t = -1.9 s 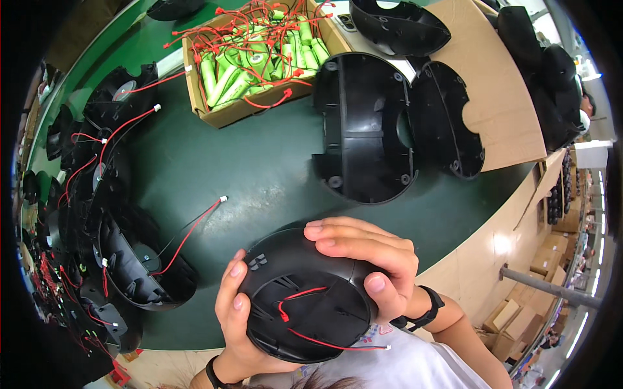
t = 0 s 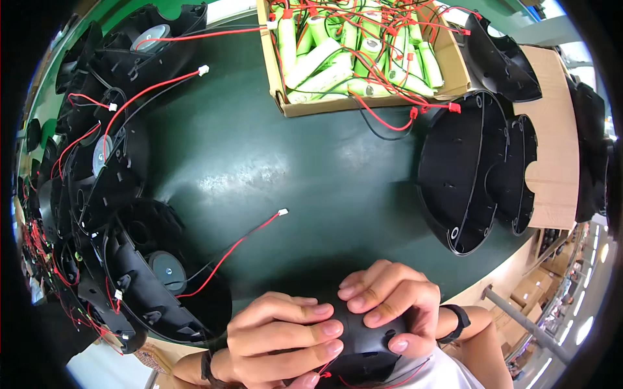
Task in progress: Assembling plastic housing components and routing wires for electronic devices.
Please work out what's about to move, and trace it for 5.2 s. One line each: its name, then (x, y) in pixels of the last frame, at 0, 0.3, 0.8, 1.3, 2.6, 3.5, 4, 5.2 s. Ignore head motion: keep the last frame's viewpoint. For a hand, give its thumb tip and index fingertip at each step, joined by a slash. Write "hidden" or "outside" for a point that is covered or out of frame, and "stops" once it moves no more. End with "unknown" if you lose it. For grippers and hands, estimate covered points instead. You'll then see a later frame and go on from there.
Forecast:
round black assembled housing with red wires: (352, 338) (337, 324) (333, 319) outside outside hidden hidden hidden
plain black half shell: hidden hidden (94, 30) (94, 30) (94, 30) (94, 30) outside hidden
left hand: (322, 374)/(336, 341) (304, 371)/(326, 318) (264, 336)/(346, 233) unknown
right hand: (385, 343)/(367, 322) (390, 322)/(360, 299) (377, 347)/(410, 304) unknown

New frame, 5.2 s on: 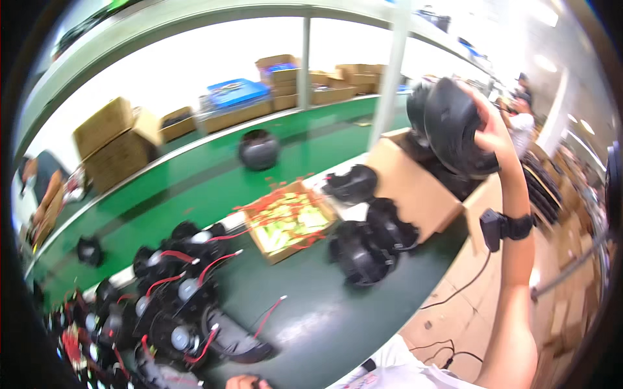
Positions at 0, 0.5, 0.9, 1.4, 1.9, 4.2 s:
plain black half shell: (453, 126) (388, 210) (379, 205) (372, 200) (358, 220) (358, 220)
left hand: (260, 383)/(256, 382) (256, 381)/(254, 382) (265, 377)/(259, 380) (274, 374)/(269, 375) (279, 373)/(274, 374) outside
right hand: (457, 132)/(443, 90) (397, 206)/(381, 176) (394, 208)/(383, 184) (390, 183)/(372, 163) (122, 262)/(118, 200) (346, 292)/(321, 250)

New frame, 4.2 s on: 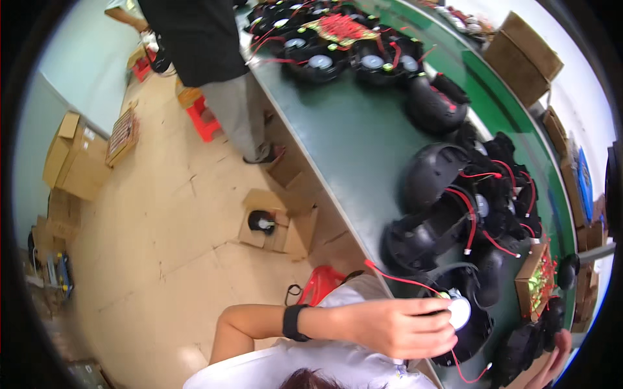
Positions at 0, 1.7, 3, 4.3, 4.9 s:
black half shell with speaker and wires: (459, 316) (444, 330) (473, 333) stops
left hand: (427, 336)/(444, 332) (414, 359)/(447, 327) (437, 369)/(457, 347) (463, 357)/(460, 346) (465, 352)/(458, 344)
right hand: (542, 350)/(550, 323) (446, 354)/(456, 326) (462, 370)/(474, 360) (464, 361)/(476, 357) (479, 352)/(488, 353)

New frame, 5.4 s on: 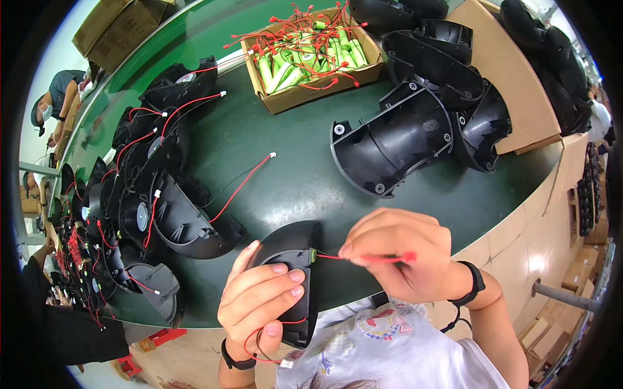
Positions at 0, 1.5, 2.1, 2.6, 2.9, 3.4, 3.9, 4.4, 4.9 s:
black half shell with speaker and wires: (287, 278) (279, 278) (253, 298) (267, 294) (284, 269) (288, 269) (301, 279) (281, 287) (253, 357)
plain black half shell: (392, 139) (392, 139) (374, 206) (384, 221) (352, 250) (354, 262) (366, 279) (363, 271) (313, 190)
left hand: (280, 320)/(300, 288) (271, 305)/(283, 266) (291, 288)/(304, 249) (310, 283)/(316, 241) (293, 285)/(303, 243) (293, 292)/(302, 248) (314, 303)/(316, 275) (305, 339)/(241, 291) (372, 318)/(178, 292)
right hand: (351, 257)/(353, 247) (372, 222)/(381, 181) (401, 219)/(371, 137) (393, 219)/(365, 159) (354, 243)/(326, 191) (356, 243)/(315, 198) (354, 236)/(303, 221) (374, 237)/(313, 209) (364, 160)/(278, 165)

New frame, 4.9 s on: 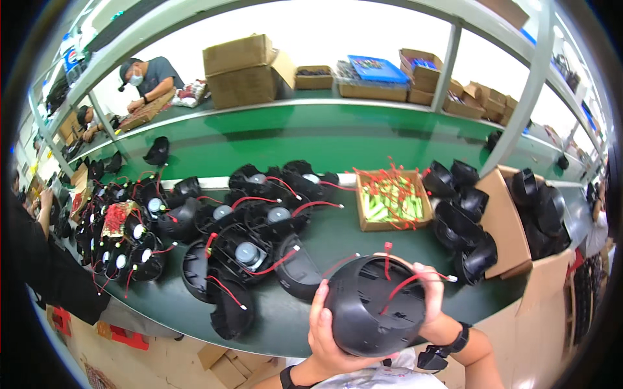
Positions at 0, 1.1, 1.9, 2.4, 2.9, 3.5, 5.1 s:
black half shell with speaker and wires: (375, 323) (343, 135) (357, 139) (347, 131) (374, 181) (354, 280) (354, 280)
plain black half shell: (382, 277) (352, 126) (364, 147) (364, 147) (364, 147) (382, 154) hidden
red plastic stool: hidden (264, 363) (264, 363) hidden hidden hidden outside
left hand: (398, 350)/(319, 299) (224, 334)/(203, 323) (209, 315)/(200, 309) (212, 338)/(206, 335) (251, 349)/(247, 340) (290, 321)/(296, 310) outside
right hand: (419, 264)/(376, 259) (363, 127)/(369, 124) (440, 196)/(436, 181) (359, 132)/(356, 113) (384, 204)/(384, 179) (364, 184)/(375, 182) (426, 319)/(420, 316)

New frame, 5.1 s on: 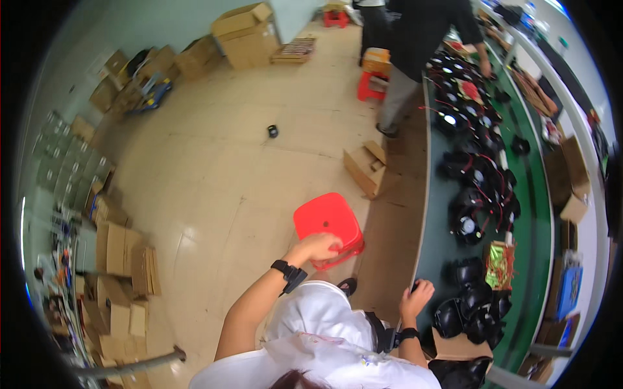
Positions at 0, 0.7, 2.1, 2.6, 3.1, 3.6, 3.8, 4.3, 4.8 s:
black half shell with speaker and wires: (273, 130) (273, 130) (273, 130) (275, 155) (277, 170) (248, 187) (223, 197) (317, 232) (423, 261)
left hand: (333, 248)/(335, 242) outside (171, 155)/(172, 155) (192, 165)/(193, 167) (235, 96)/(237, 98) (258, 60)/(262, 64) (248, 60)/(251, 65) (306, 109)/(305, 110) (342, 114)/(341, 116)
right hand: (409, 290)/(417, 283) (414, 276)/(415, 270) (274, 138)/(275, 141) (277, 156)/(280, 159) (273, 169)/(274, 175) (236, 176)/(235, 183) (215, 184)/(213, 189) (303, 216)/(305, 214) (423, 237)/(422, 238)

